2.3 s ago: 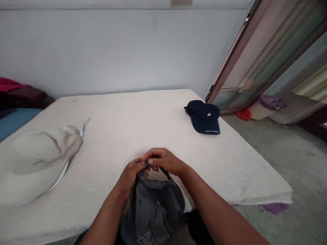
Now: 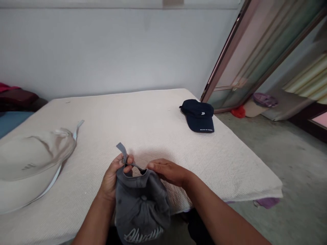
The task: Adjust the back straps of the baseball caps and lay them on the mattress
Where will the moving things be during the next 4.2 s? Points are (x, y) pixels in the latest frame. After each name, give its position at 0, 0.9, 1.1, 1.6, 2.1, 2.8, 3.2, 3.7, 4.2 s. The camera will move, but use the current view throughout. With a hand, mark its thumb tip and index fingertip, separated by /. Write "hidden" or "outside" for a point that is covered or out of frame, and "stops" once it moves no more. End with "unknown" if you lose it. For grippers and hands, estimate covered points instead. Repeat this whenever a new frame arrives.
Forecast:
gray baseball cap: (142, 204) (145, 205) (143, 205) (141, 208) (151, 216) (154, 215) (151, 211) stops
left hand: (128, 162)/(129, 159) (136, 163)/(135, 163) (134, 163)/(134, 164) (136, 166)/(137, 166) (147, 169)/(150, 165) (150, 171)/(149, 171) (146, 169)/(144, 171) stops
right hand: (149, 163)/(151, 173) (151, 171)/(147, 170) (149, 172)/(144, 171) (148, 177)/(141, 173) (160, 178)/(155, 176) (151, 159)/(147, 159) (149, 161)/(149, 164) (150, 164)/(151, 163) (149, 166)/(150, 167)

